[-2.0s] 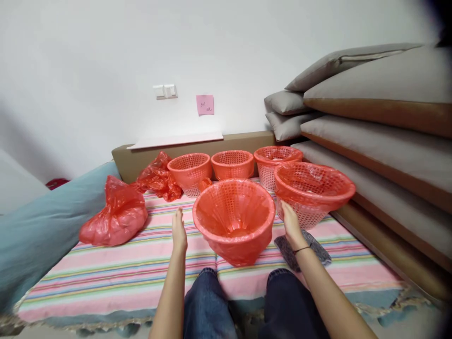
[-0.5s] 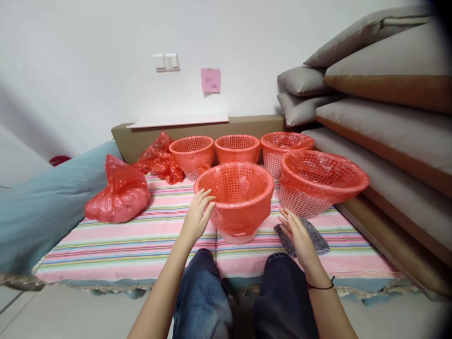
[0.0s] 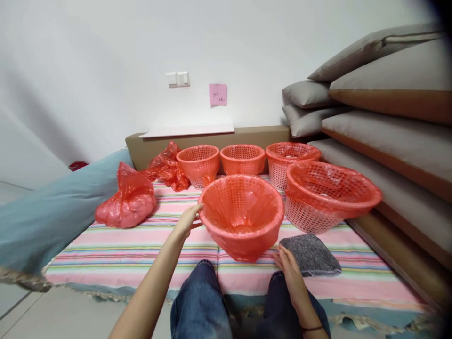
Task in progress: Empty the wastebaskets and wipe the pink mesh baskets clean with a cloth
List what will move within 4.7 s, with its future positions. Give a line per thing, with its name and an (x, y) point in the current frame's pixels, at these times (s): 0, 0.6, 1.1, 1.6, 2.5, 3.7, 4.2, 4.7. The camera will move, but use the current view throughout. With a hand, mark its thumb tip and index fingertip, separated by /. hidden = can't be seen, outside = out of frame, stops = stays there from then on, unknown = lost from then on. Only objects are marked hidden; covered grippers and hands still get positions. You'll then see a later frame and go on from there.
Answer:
pink mesh basket with empty red liner: (242, 216) (231, 216) (163, 175) (172, 197) (184, 197) stops
empty red plastic bag: (208, 180) (208, 180) (208, 180) (208, 180) hidden (190, 272) (141, 217) (145, 219)
left hand: (203, 205)/(206, 208) (188, 204)/(191, 205) (122, 193)/(124, 189) (142, 203)/(141, 202) (157, 201)/(157, 200) (179, 269)/(177, 259) (141, 207)/(139, 202) (152, 201)/(151, 200)
right hand: (283, 249)/(279, 243) (280, 257)/(280, 249) (275, 257)/(275, 249) (260, 254)/(256, 247) unknown

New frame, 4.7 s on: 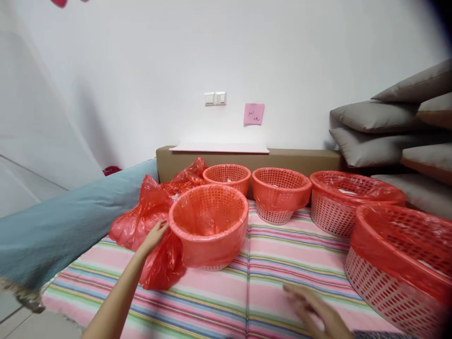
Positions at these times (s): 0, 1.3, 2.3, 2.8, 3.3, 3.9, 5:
pink mesh basket with empty red liner: (210, 225) (188, 260) (225, 186) stops
pink mesh basket: (228, 177) (226, 189) (387, 206) (330, 241) (299, 260) (292, 267) (283, 252)
red bin liner with white stuffing: (228, 175) (225, 182) (381, 194) (330, 235) (301, 257) (298, 267) (287, 246)
left hand: (173, 222)/(172, 221) (145, 284)/(145, 275) (209, 179)/(209, 182) (218, 175)/(216, 177) unknown

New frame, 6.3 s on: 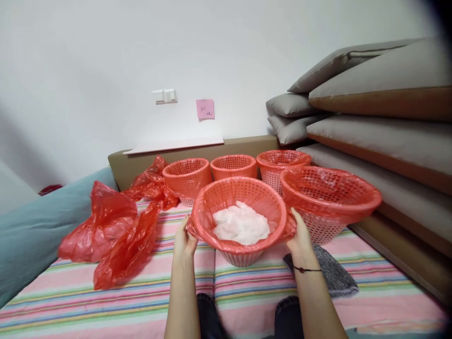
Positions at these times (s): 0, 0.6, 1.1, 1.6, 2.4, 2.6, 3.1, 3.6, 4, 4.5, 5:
pink mesh basket: (239, 224) (241, 253) (258, 324) (255, 278) (253, 269) (250, 256) (247, 251) (257, 246) (255, 246) (250, 245) (257, 261)
red bin liner with white stuffing: (240, 221) (242, 256) (254, 315) (250, 278) (249, 271) (243, 261) (242, 257) (236, 259) (240, 258) (240, 257) (247, 276)
left hand: (191, 217)/(191, 212) (193, 262)/(193, 259) (175, 291)/(176, 278) (193, 265)/(192, 248) (198, 256)/(195, 226) (196, 248)/(193, 223) (193, 247)/(190, 222) (203, 244)/(198, 219) (210, 247)/(198, 220) (187, 226)/(189, 216) (216, 209)/(218, 207)
right hand: (287, 208)/(284, 206) (296, 264)/(290, 256) unknown

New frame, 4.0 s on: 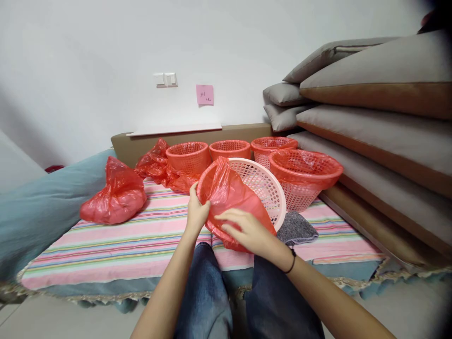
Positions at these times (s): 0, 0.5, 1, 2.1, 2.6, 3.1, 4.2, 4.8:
pink mesh basket: (243, 201) (240, 202) (244, 212) (232, 195) (234, 193) (225, 199) stops
red bin liner with white stuffing: (232, 203) (232, 210) (237, 222) (218, 199) (219, 194) (212, 180) (216, 173) (214, 167)
left hand: (210, 200)/(200, 182) (192, 185)/(194, 180) (215, 172)/(216, 173) (178, 194)/(175, 190) (201, 202)/(192, 209) (185, 172)/(175, 179) (155, 156)/(147, 161) (153, 136)/(152, 139)
right hand: (224, 222)/(215, 219) (269, 190)/(268, 180) (272, 194)/(271, 182) (263, 186)/(262, 179) (261, 182)/(262, 177) (251, 173)/(247, 162) (266, 149)/(266, 153) (247, 159)/(243, 148)

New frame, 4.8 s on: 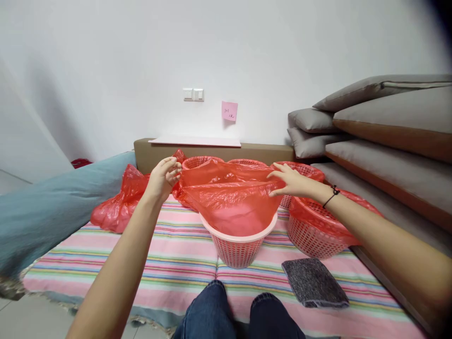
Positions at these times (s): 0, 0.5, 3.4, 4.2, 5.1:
red bin liner with white stuffing: (234, 200) (236, 198) (251, 226) (257, 223) (249, 224)
left hand: (178, 161)/(175, 162) (219, 200)/(214, 186) (244, 216)/(245, 207) (242, 231)/(248, 223) (234, 216)/(233, 213)
right hand: (272, 192)/(268, 179) (272, 174)/(277, 178) (276, 201)/(281, 190) (323, 216)/(319, 213) (271, 211)/(275, 207)

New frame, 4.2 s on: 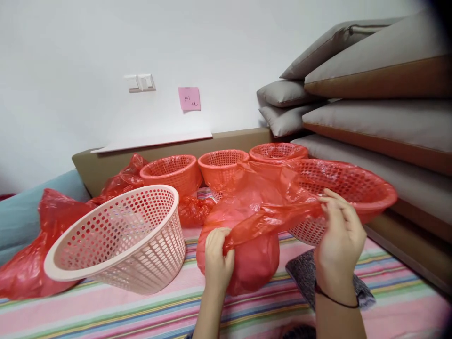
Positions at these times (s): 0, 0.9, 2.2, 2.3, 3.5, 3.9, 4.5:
red bin liner with white stuffing: (244, 235) (233, 237) (238, 232) (238, 232) (229, 235) (234, 254) (231, 262)
left hand: (226, 249)/(232, 235) (210, 231)/(211, 226) (222, 235)/(222, 231) (223, 234)/(221, 230) (217, 226)/(221, 224) (217, 232)/(218, 230) unknown
right hand: (332, 205)/(323, 201) (258, 212)/(263, 203) (318, 168)/(323, 148) (299, 183)/(303, 165) (230, 237)/(222, 234) (239, 231)/(237, 215) (237, 233)/(231, 229)

